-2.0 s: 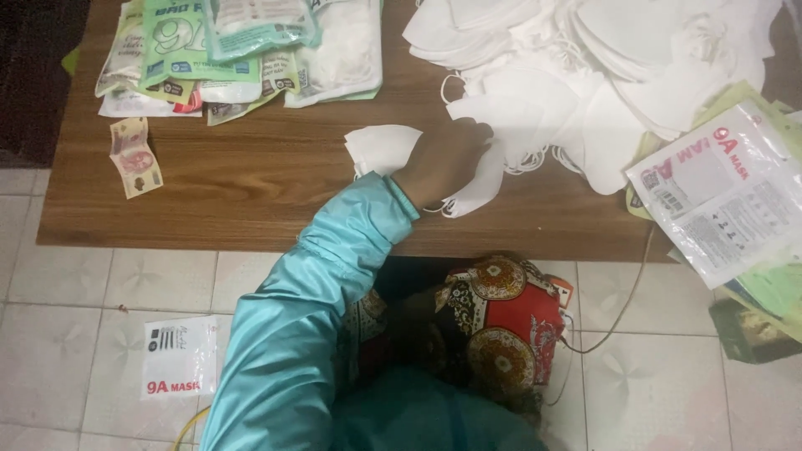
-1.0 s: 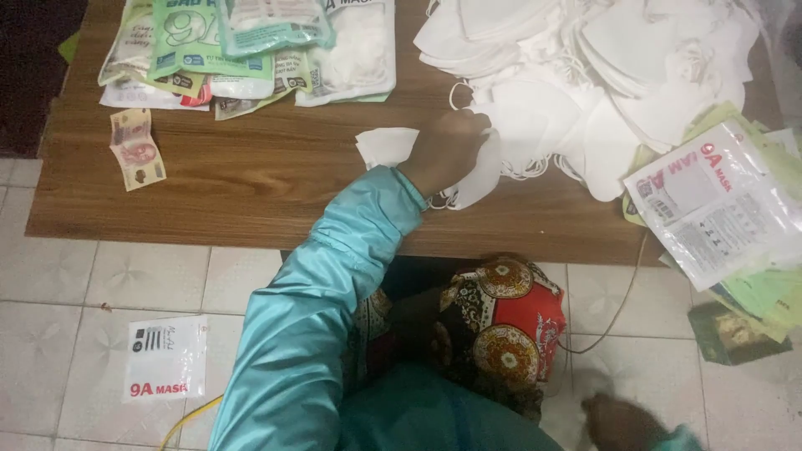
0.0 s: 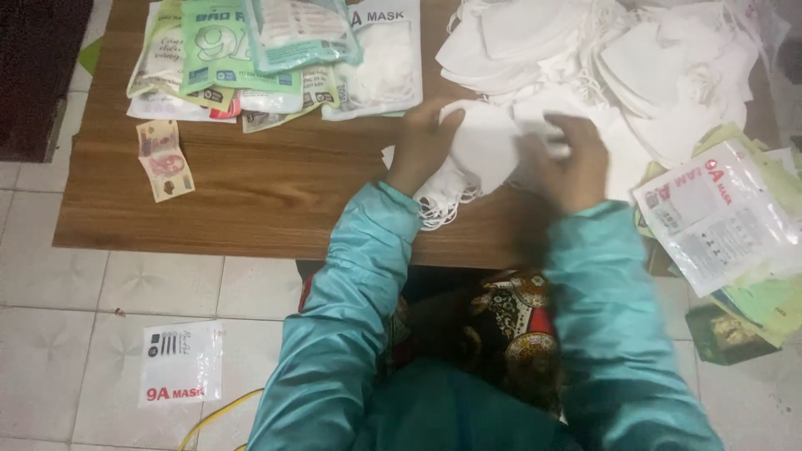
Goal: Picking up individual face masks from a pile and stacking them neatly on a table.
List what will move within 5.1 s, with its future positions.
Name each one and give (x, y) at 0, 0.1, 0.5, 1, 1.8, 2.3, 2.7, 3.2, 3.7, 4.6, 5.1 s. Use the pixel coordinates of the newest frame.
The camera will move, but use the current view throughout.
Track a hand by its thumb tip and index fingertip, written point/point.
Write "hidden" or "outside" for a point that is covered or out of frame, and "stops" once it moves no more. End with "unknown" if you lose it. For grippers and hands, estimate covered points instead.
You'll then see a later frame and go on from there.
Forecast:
stack of white face masks: (476, 150) (479, 153) (477, 148) (472, 154) (472, 153) (462, 145) (457, 148) (464, 168) (462, 155) (458, 159) (465, 163)
white face mask: hidden hidden hidden hidden hidden (531, 139) (536, 92) (474, 160) hidden hidden hidden
white face mask: hidden hidden hidden hidden hidden hidden hidden hidden (546, 127) (529, 128) (474, 155)
left hand: (463, 107)/(460, 102) (464, 111)/(460, 106) (471, 109)/(465, 107) (466, 119)/(450, 107) (461, 110)/(450, 107) (437, 113)/(436, 87) (442, 105)/(441, 100) (456, 119)/(462, 114) (446, 113)/(447, 113) (446, 115)/(448, 95) (453, 118)/(458, 114)
right hand: (531, 143)/(552, 118) (501, 133)/(530, 100) (507, 128)/(513, 116) (497, 135)/(508, 124) (501, 135)/(516, 127) (544, 143)/(556, 128) (570, 107)/(583, 109) (505, 142)/(506, 137) (554, 135)/(577, 114) (544, 122)/(560, 101) (485, 141)/(497, 123)

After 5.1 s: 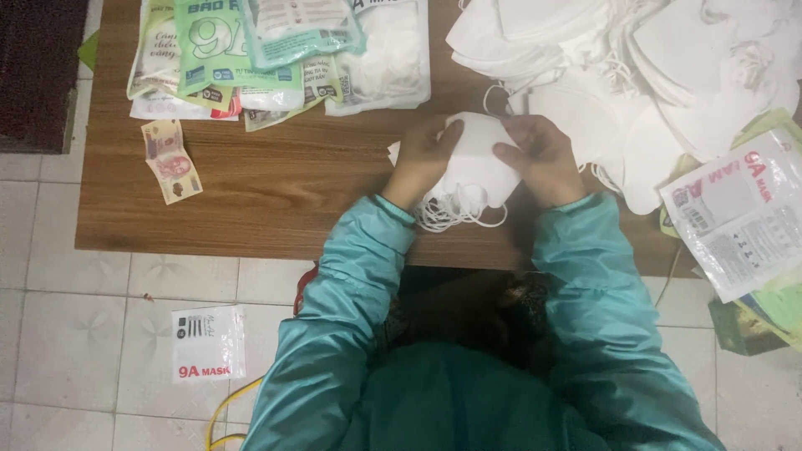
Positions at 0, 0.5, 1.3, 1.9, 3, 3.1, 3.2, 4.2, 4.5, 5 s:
white face mask: hidden (555, 119) (521, 156) (483, 160) hidden hidden hidden hidden hidden hidden
white face mask: hidden hidden hidden hidden (554, 117) (558, 118) (558, 118) (488, 159) hidden hidden
left hand: (458, 118)/(464, 111) (455, 121)/(453, 116) (462, 115)/(458, 111) (467, 126)/(462, 121) (457, 118)/(453, 112) (455, 119)/(451, 114) (455, 120)/(450, 115) (466, 121)/(457, 116) (454, 115)/(442, 93) (453, 127)/(455, 115)
right hand: (492, 143)/(506, 122) (563, 135)/(585, 109) (524, 153)/(538, 127) (490, 151)/(508, 130) (569, 128)/(592, 112) (568, 130)/(594, 117) (565, 131)/(593, 119) (502, 139)/(506, 133) (552, 121)/(571, 96) (572, 130)/(577, 112)

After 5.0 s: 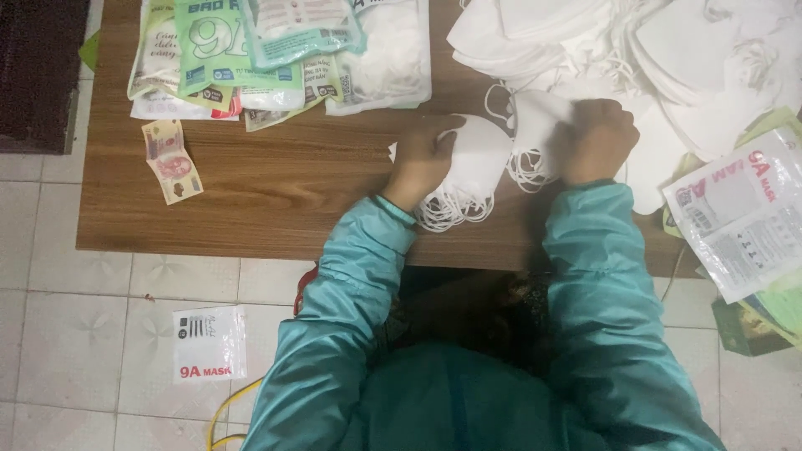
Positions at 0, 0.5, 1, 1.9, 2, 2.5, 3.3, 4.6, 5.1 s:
stack of white face masks: (475, 160) (463, 166) (474, 162) (471, 166) (472, 166) (469, 150) (484, 176) (479, 149) (469, 145)
white face mask: (544, 120) (528, 132) hidden hidden hidden hidden hidden hidden hidden
white face mask: hidden hidden hidden (545, 136) (546, 136) (566, 128) (495, 172) hidden hidden
left hand: (454, 128)/(457, 116) (461, 118)/(465, 114) (460, 122)/(458, 116) (457, 125)/(452, 119) (456, 123)/(452, 116) (447, 114)/(449, 102) (486, 127)/(490, 136) (455, 128)/(438, 95) (441, 114)/(446, 96)
right hand: (574, 130)/(580, 112) (540, 136)/(555, 114) (538, 123)/(554, 105) (561, 136)/(575, 118) (560, 136)/(573, 119) (594, 109)/(600, 94) (502, 143)/(510, 131) (553, 112)/(554, 112) (572, 134)/(581, 120)

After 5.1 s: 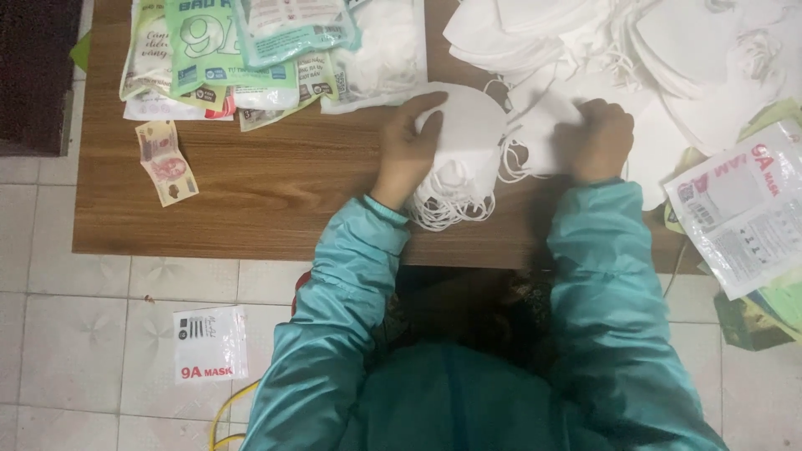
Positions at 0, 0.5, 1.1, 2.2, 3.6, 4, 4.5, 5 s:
stack of white face masks: (466, 140) (460, 153) (480, 165) (470, 136) (476, 144) (472, 141) (468, 140) (473, 160)
white face mask: (549, 132) (515, 163) (486, 162) hidden hidden hidden hidden hidden
white face mask: hidden hidden hidden hidden hidden (553, 122) (559, 113) (498, 162)
left hand: (437, 109)/(443, 90) (460, 115)/(466, 110) (470, 120)/(471, 119) (436, 98)/(437, 98) (460, 120)/(435, 77) (445, 113)/(452, 99) (446, 108)/(449, 98) (480, 134)/(474, 121)
right hand: (572, 127)/(580, 113) (530, 140)/(533, 125) (492, 145)/(508, 120) (520, 131)/(533, 124) (500, 130)/(524, 90) (562, 124)/(584, 92) (593, 103)/(598, 95) (504, 146)/(509, 132)

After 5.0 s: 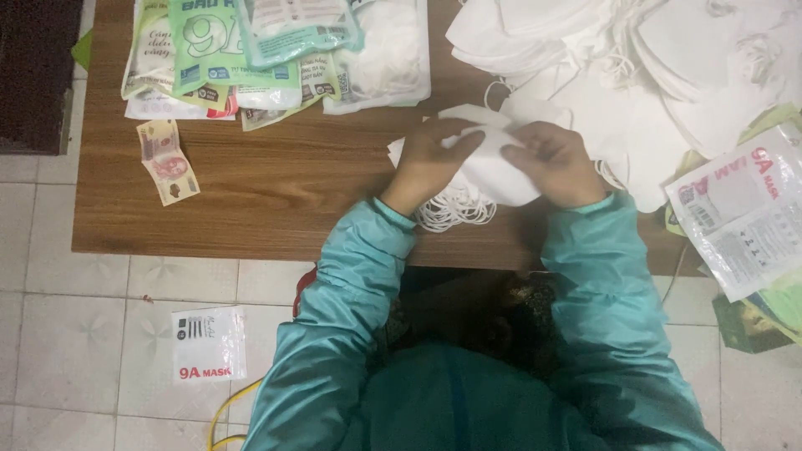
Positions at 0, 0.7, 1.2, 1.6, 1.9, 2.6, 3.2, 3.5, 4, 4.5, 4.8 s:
stack of white face masks: (474, 160) (457, 122) (464, 128) (480, 159) (481, 149) (412, 68) (432, 81) (471, 128) (482, 153) (492, 144) (495, 139)
small bunch of white face masks: (396, 150) hidden hidden hidden hidden (433, 172) (561, 93) (589, 98) (595, 112) hidden hidden
white face mask: hidden (536, 123) (550, 133) (501, 142) hidden hidden hidden hidden hidden hidden hidden
left hand: (482, 135)/(475, 122) (414, 86)/(417, 98) (433, 94)/(433, 90) (480, 118)/(470, 110) (477, 116)/(453, 111) (380, 76)/(372, 68) (397, 80)/(391, 72) (448, 103)/(423, 96) (490, 116)/(468, 105) (464, 125)/(467, 110) (461, 127)/(470, 97)
right hand: (505, 147)/(510, 133) (510, 166)/(510, 133) (583, 138)/(586, 118) (527, 137)/(527, 123) (539, 113)/(550, 85) (418, 202)/(437, 137) (534, 139)/(568, 77) (549, 143)/(558, 99) (497, 134)/(514, 113) (577, 122)/(631, 75) (583, 121)/(626, 96)

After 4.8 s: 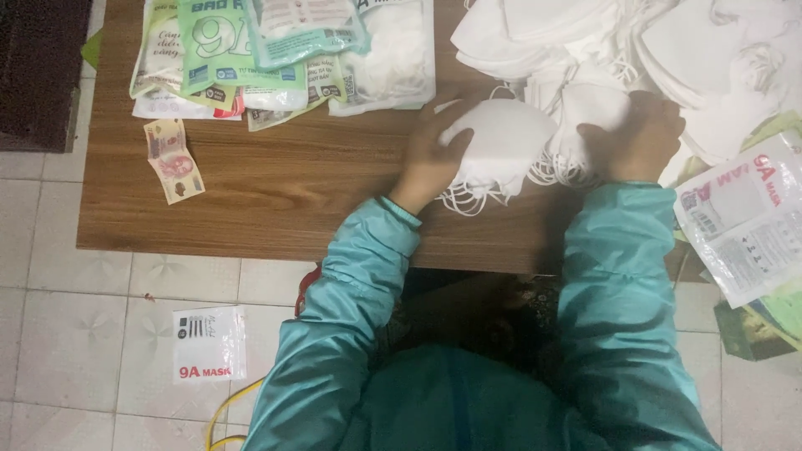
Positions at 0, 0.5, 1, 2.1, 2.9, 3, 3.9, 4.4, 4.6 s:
stack of white face masks: (499, 144) (480, 143) (492, 139) (562, 130) (539, 111) (538, 122) (478, 168) (465, 161) (455, 143)
white face mask: (591, 115) (568, 125) (501, 136) hidden hidden hidden hidden hidden hidden
white face mask: hidden hidden hidden hidden (614, 114) (570, 119) hidden hidden hidden
left hand: (465, 132)/(474, 103) (472, 128)/(477, 124) (472, 126)/(472, 122) (549, 100)/(527, 104) (534, 82)/(541, 74) (509, 97)/(520, 84) (461, 142)/(467, 132) (443, 134)/(445, 124) (430, 122)/(432, 125)
right hand: (586, 127)/(628, 104) (599, 111)/(609, 106) (573, 107)/(575, 103) (610, 139)/(625, 121) (621, 122)/(648, 82) (580, 133)/(603, 94) (518, 142)/(522, 138) (583, 115)/(623, 78) (613, 102)/(617, 96)

